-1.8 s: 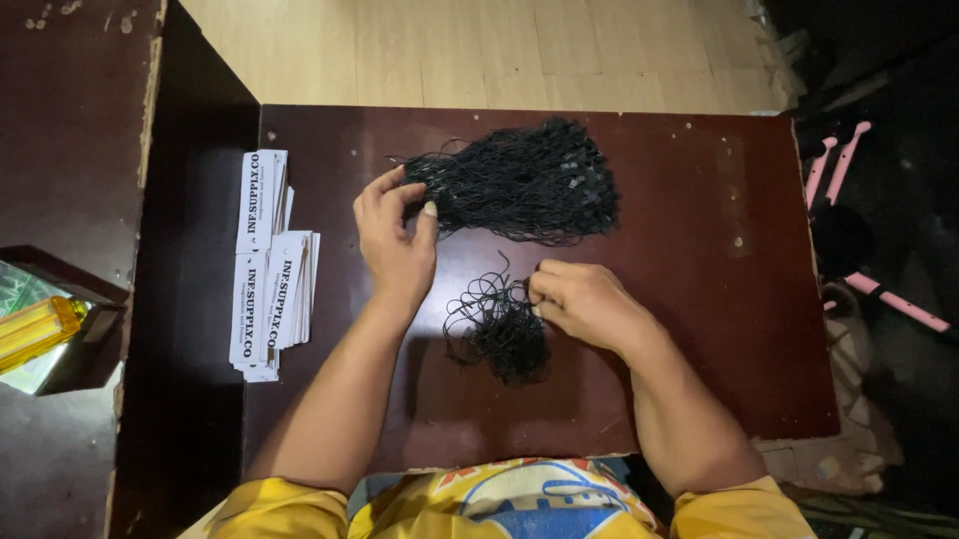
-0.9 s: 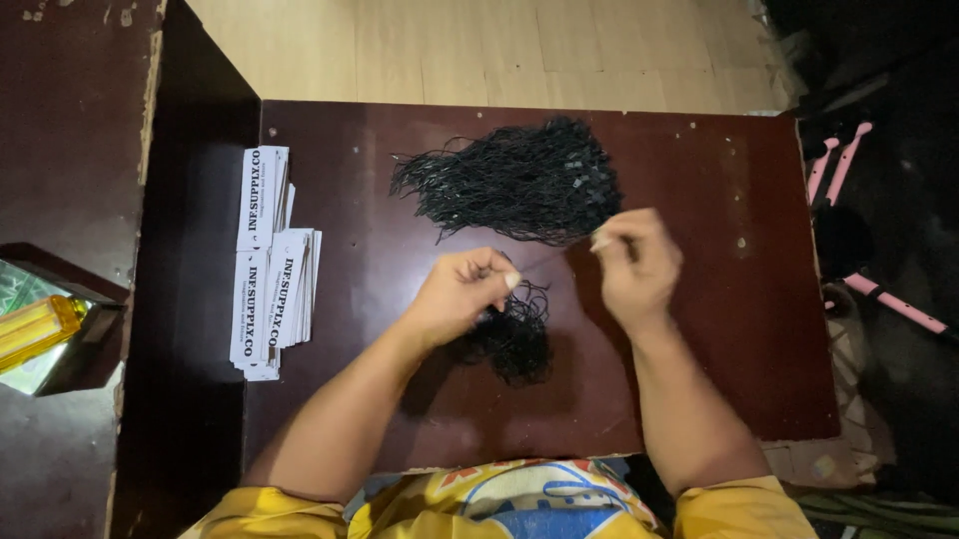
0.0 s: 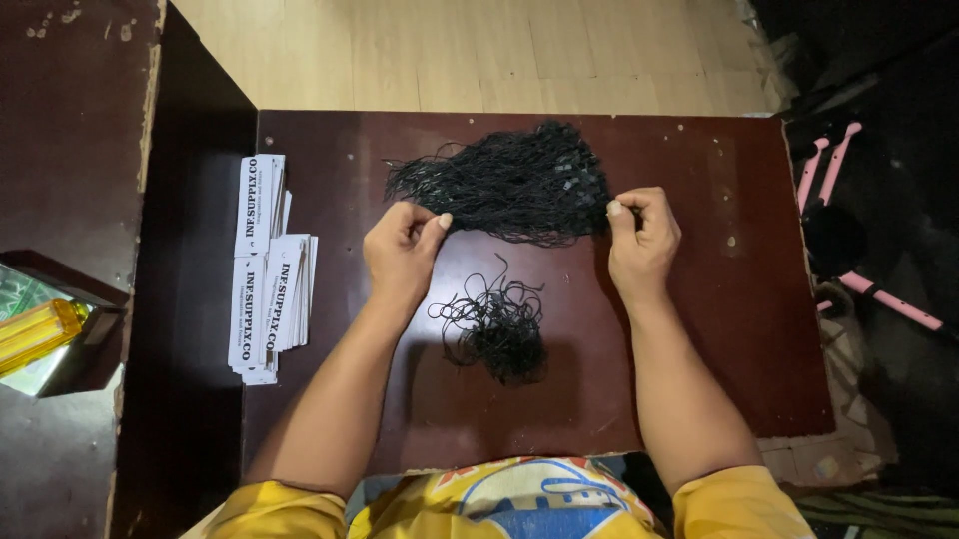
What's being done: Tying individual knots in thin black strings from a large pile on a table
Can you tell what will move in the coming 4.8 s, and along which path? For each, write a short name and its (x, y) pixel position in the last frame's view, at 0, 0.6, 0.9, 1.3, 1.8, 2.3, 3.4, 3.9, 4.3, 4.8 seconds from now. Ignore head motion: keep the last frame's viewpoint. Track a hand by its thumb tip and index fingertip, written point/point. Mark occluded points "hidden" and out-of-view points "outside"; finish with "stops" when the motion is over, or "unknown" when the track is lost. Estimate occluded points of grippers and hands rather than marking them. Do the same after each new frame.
thin black string: hidden hidden hidden hidden (499, 261) hidden (523, 277) (533, 271) (524, 277) (558, 241)
left hand: (445, 220)/(435, 222) (435, 208)/(428, 210) (434, 208)/(427, 209) (434, 208)/(425, 202) (431, 208)/(420, 195) (500, 266)/(501, 255) (514, 284)/(511, 279) (514, 291)/(517, 290) (525, 308)/(532, 287) (499, 279)/(502, 283)
right hand: (618, 199)/(619, 203) (606, 189)/(609, 192) (606, 187)/(607, 190) (607, 187)/(610, 185) (491, 303)/(497, 301) (496, 302)/(512, 300) (528, 272)/(529, 269) (546, 257)/(548, 261) (533, 272)/(535, 278) (639, 202)/(637, 193)

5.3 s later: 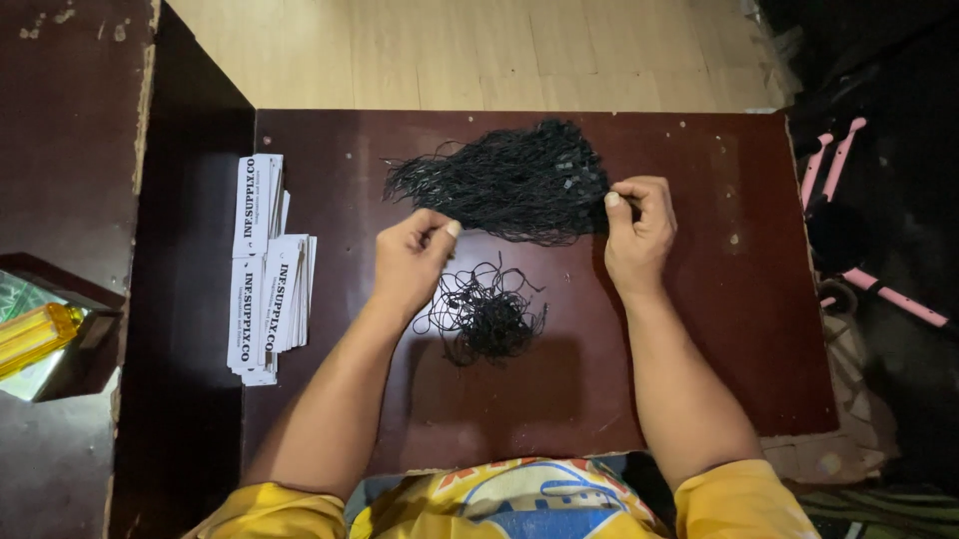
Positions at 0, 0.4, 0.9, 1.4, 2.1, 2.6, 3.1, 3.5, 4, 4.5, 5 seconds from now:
small tangled clump of black strings: (489, 317) (489, 317) (489, 317) (489, 317) (485, 332) (507, 328) (507, 319) (503, 322) (508, 324) (510, 323) (515, 335)
thin black string: hidden hidden hidden hidden hidden hidden (517, 263) (525, 268) (523, 266) (561, 242) (550, 246)
left hand: (454, 228)/(456, 229) (434, 206)/(430, 209) (431, 205)/(424, 201) (417, 205)/(413, 187) (439, 217)/(447, 208) (516, 290)/(515, 263) (499, 282)/(502, 278) (490, 293)/(496, 291) (510, 281)/(507, 243) (504, 281)/(513, 291) (531, 313)/(531, 268)
right hand: (615, 190)/(617, 188) (607, 186)/(610, 186) (601, 188)/(605, 180) (523, 259)/(521, 258) (469, 318)/(480, 316) (513, 287)/(513, 281) (531, 267)/(523, 262) (543, 260)/(542, 257) (540, 262)/(543, 257) (634, 201)/(640, 193) (565, 234)/(566, 232)

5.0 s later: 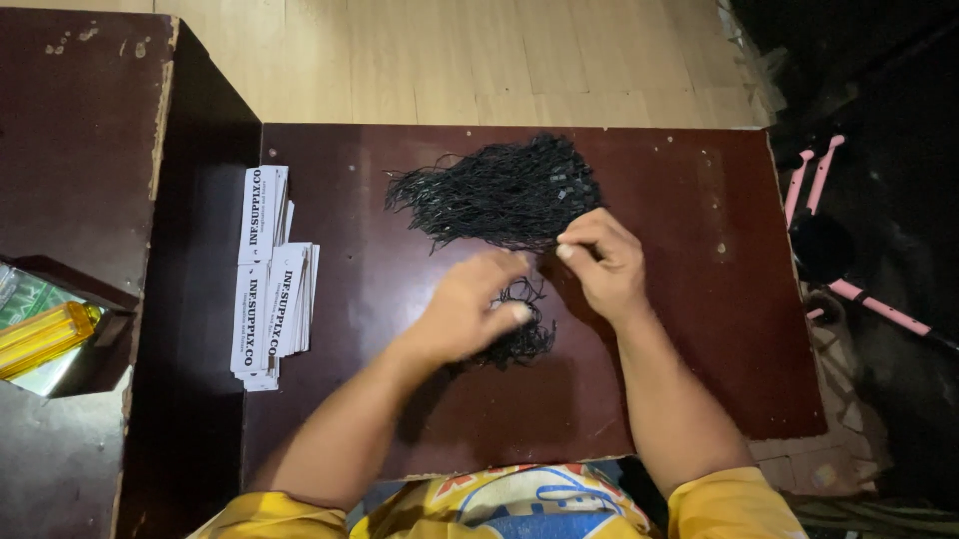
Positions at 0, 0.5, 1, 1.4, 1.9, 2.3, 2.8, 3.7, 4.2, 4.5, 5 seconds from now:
small tangled clump of black strings: (512, 338) (506, 352) (498, 348) (498, 348) (498, 348) (496, 349) (500, 348) (483, 320) (485, 325) (496, 358) (490, 363)
thin black string: (545, 252) (526, 282) (517, 215) hidden hidden hidden hidden hidden hidden hidden hidden
thin black string: hidden hidden hidden hidden hidden hidden (500, 287) (537, 246) (543, 245) (544, 268) (528, 286)
left hand: (528, 316)/(527, 273) (525, 306)/(527, 270) (439, 222)/(436, 224) (439, 217)/(432, 217) (437, 216)/(430, 212) (472, 245)/(475, 238) (493, 264)/(500, 252) (479, 272)/(482, 269) (499, 287)/(492, 286) (518, 326)/(521, 318) (530, 315)/(533, 278)
right hand: (560, 241)/(561, 238) (528, 270)/(527, 272) (598, 200)/(601, 200) (589, 199)/(591, 197) (593, 200)/(597, 193) (477, 316)/(484, 320) (503, 293)/(505, 293) (623, 208)/(615, 202) (603, 222)/(605, 214) (591, 236)/(591, 227) (536, 271)/(531, 266)

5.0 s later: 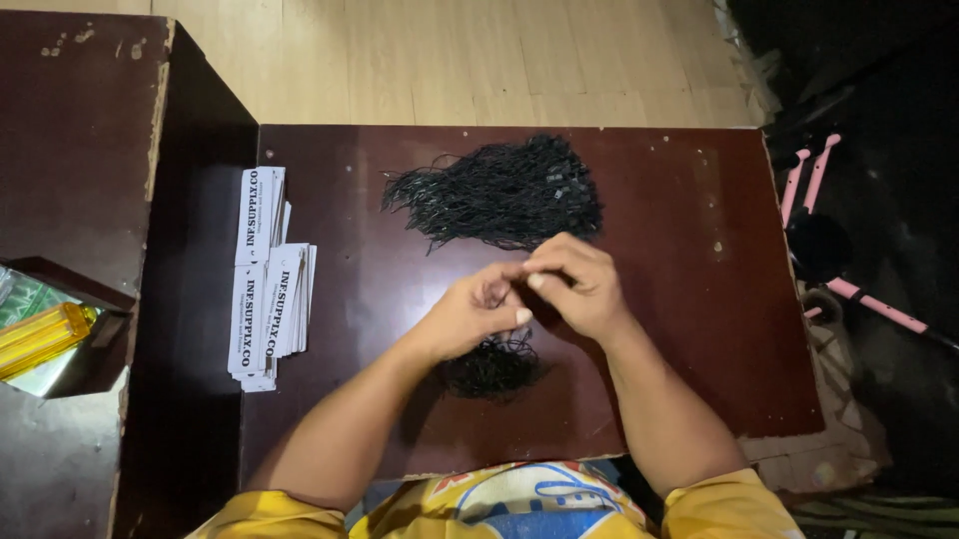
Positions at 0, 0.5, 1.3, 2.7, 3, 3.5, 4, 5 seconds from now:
thin black string: (524, 284) (522, 222) hidden hidden hidden hidden hidden hidden
thin black string: hidden hidden hidden (513, 291) (520, 274) (510, 287) (507, 292) (499, 275)
left hand: (527, 314)/(529, 277) (440, 227)/(446, 229) (433, 213)/(429, 209) (504, 286)/(512, 274) (507, 289)/(509, 270) (505, 291)/(506, 292) (502, 295)/(504, 293) (494, 285)/(505, 270)
right hand: (532, 270)/(526, 264) (606, 209)/(606, 200) (587, 202)/(581, 187) (517, 283)/(518, 281) (535, 266)/(531, 257) (521, 280)/(512, 276) (509, 292)/(511, 286) (513, 289)/(516, 284)

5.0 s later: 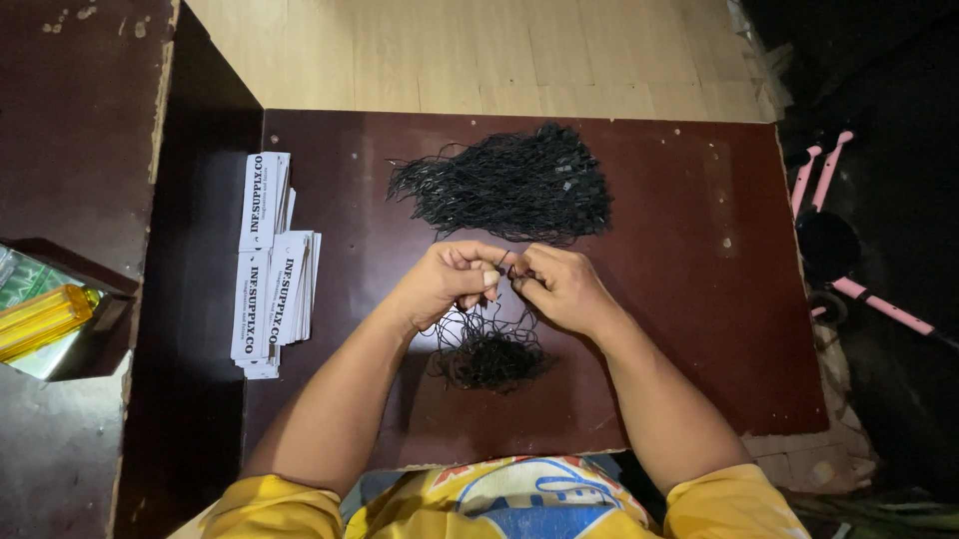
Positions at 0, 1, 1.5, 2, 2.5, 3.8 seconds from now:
thin black string: (505, 266) (503, 279) (496, 277) (486, 271) (484, 256) hidden
left hand: (499, 277)/(511, 262) (486, 267)/(494, 268) (478, 248)/(500, 240) (440, 220)/(464, 238) (405, 205)/(436, 224) (430, 205)/(417, 174)
right hand: (519, 282)/(521, 276) (519, 280)/(518, 276) (517, 281)/(518, 277) (519, 283)/(517, 280) (528, 279)/(526, 273) (592, 199)/(590, 185)

